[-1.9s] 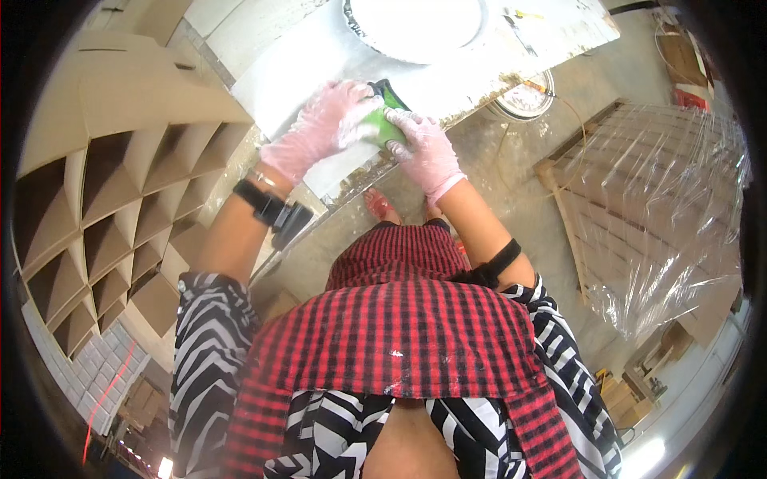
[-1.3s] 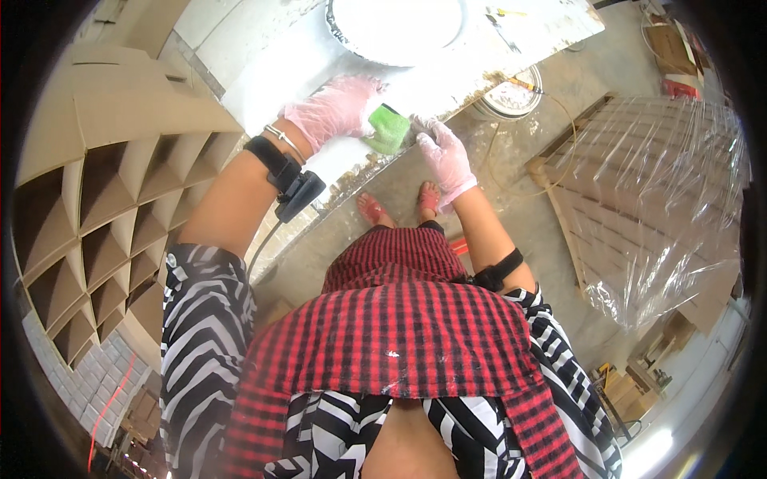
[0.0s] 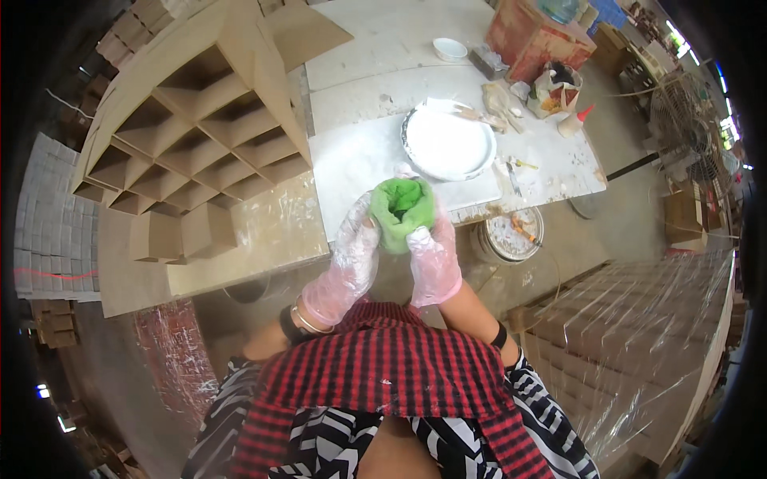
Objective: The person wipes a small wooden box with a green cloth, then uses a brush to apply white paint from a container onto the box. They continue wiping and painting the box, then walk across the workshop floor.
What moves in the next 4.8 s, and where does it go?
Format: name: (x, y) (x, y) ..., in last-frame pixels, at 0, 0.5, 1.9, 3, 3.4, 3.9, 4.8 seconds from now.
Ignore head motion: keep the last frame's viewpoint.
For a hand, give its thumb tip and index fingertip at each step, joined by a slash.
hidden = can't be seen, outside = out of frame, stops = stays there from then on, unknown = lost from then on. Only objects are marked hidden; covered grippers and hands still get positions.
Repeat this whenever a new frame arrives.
green cloth: (403, 212) (402, 215) (404, 192) (351, 238) (334, 208) (318, 187) (372, 187)
left hand: (372, 217)/(385, 192) (373, 231)/(367, 179) (404, 223)/(382, 176) (318, 218)/(338, 198) (229, 223)/(250, 199) (155, 256)/(155, 248) (144, 255)/(147, 244)
right hand: (412, 230)/(409, 180) (436, 213)/(434, 175) (432, 183)/(410, 163) (358, 200)/(333, 214) (330, 180)/(301, 197) (316, 166)/(288, 175) (383, 168)/(373, 168)

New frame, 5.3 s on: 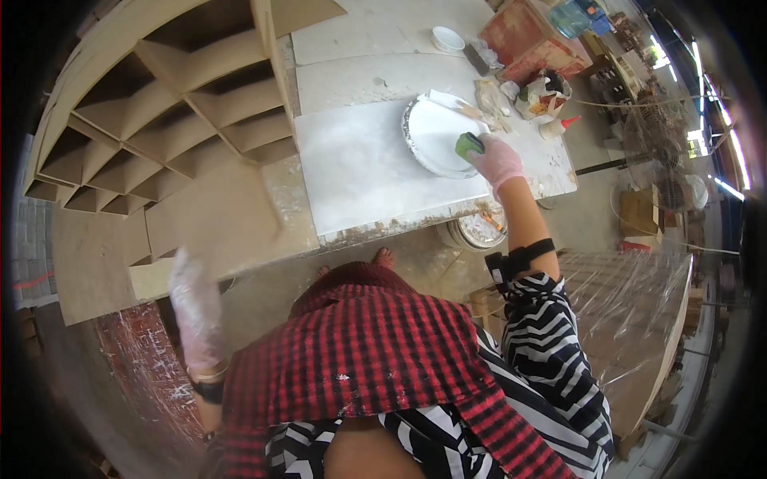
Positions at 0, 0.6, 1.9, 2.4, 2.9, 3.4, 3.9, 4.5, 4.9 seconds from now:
green cloth: (469, 147) (467, 138) (367, 171) (360, 215) (408, 180) (455, 147) (480, 151) (358, 176) (362, 170)
small wooden box: (228, 222) (355, 185) (342, 192) (347, 197) (346, 196) (338, 201) (365, 196) stops
left hand: (194, 258)/(194, 233) (337, 205)/(339, 190) (314, 182)/(321, 186) (304, 183)/(316, 183) (304, 187)/(314, 188) (306, 187)/(320, 188) (323, 183)/(338, 184) stops
right hand: (470, 149)/(479, 143) (471, 139)/(474, 132) (370, 187)/(372, 165) (372, 225)/(366, 211) (414, 183)/(407, 171) (459, 151)/(461, 141) (481, 140)/(471, 138) (376, 183)/(371, 167) (374, 181)/(373, 167)

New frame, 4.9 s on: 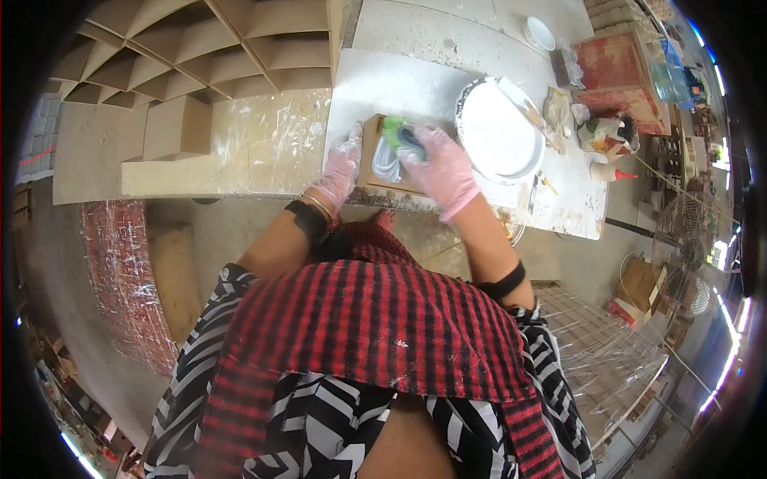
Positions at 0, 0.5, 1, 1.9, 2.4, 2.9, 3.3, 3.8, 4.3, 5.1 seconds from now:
green cloth: (397, 135) (383, 153) (387, 188) (423, 179) (426, 169) (438, 151) (419, 138) (396, 184) (403, 102) (406, 203)
right hand: (405, 152)/(410, 136) (392, 164)/(390, 139) (402, 197)/(388, 177) (451, 171)/(433, 170) (446, 177)/(433, 164) (465, 162)/(442, 157) (436, 157)/(432, 142) (414, 195)/(396, 176) (419, 128)/(404, 98) (424, 207)/(399, 188)

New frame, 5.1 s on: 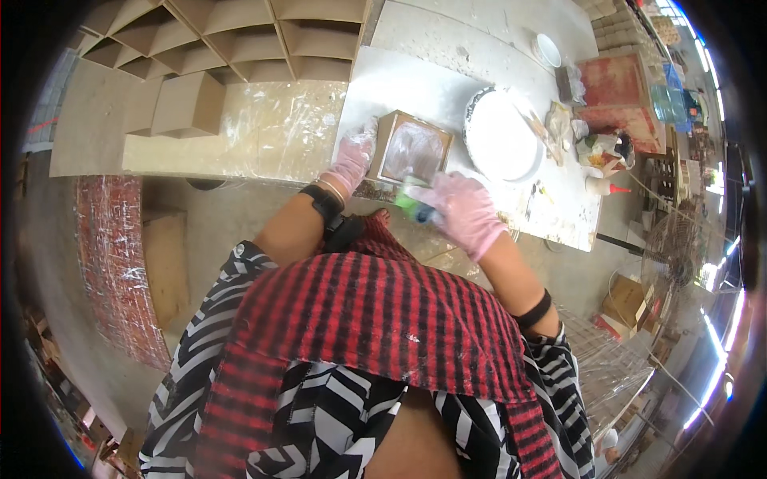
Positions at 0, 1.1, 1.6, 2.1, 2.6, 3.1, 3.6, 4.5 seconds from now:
green cloth: (415, 199) (436, 130) (468, 146) (448, 197) (451, 160) (398, 117) (402, 130) (420, 195)
right hand: (431, 204)/(409, 183) (445, 126)/(433, 111) (477, 151)/(468, 133) (454, 203)/(448, 181) (456, 174)/(457, 156) (406, 130)/(413, 126) (408, 134)/(410, 123) (424, 192)/(413, 173)

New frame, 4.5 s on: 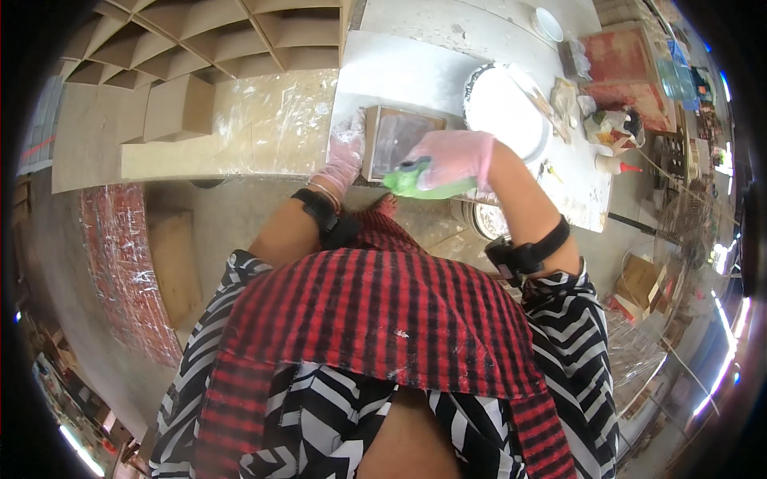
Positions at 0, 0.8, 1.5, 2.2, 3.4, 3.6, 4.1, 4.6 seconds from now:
green cloth: (419, 182) (446, 169) (501, 140) (437, 124) (451, 187) (465, 157) (440, 191) (422, 146)
small wooden box: (401, 143) (415, 141) (413, 136) (409, 135) (426, 146) (424, 146) (424, 146) (402, 146)
left hand: (362, 111)/(369, 114) (379, 104)/(378, 103) (377, 99)/(378, 104) (378, 100)/(379, 105) (402, 102)/(399, 103) (401, 102)/(400, 103) (400, 101)/(399, 102) (375, 104)/(382, 110)
right hand: (423, 178)/(412, 159) (449, 174)/(446, 160) (507, 139)/(513, 137) (442, 128)/(447, 110) (472, 190)/(457, 182) (487, 164)/(475, 152) (447, 196)/(442, 187) (428, 141)/(426, 122)

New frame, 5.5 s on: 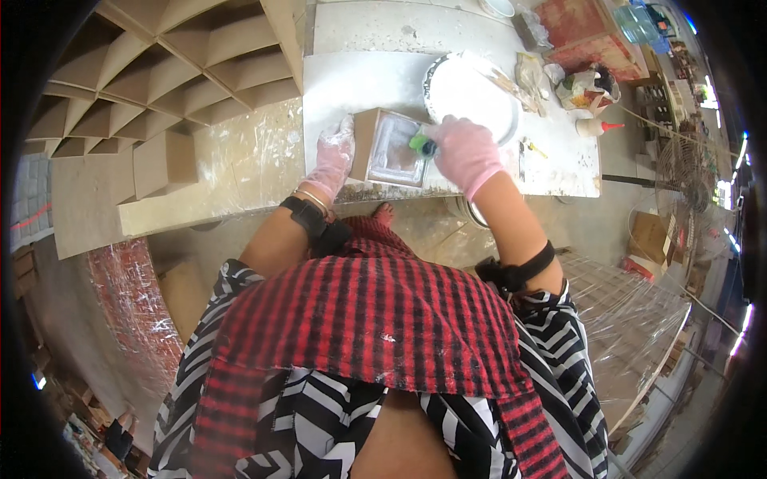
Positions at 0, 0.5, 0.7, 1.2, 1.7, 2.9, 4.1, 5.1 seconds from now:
green cloth: (422, 145) (404, 142) (402, 132) (386, 132) (382, 138) (392, 181) (434, 185) (414, 169)
small wooden box: (389, 148) (385, 150) (385, 148) (380, 151) (384, 156) (384, 149) (396, 152) (351, 145)
left hand: (351, 117)/(353, 125) (353, 118)/(352, 123) (348, 119)/(352, 126) (342, 121)/(351, 135) (344, 124)/(356, 138) (343, 127)/(353, 135) (353, 124)/(353, 124) (333, 103)/(329, 107)
right hand: (443, 145)/(428, 137) (417, 151)/(404, 126) (415, 148)/(408, 118) (396, 136)/(394, 116) (395, 144)/(387, 123) (406, 180)/(389, 171) (448, 190)/(435, 179) (424, 174)/(418, 154)

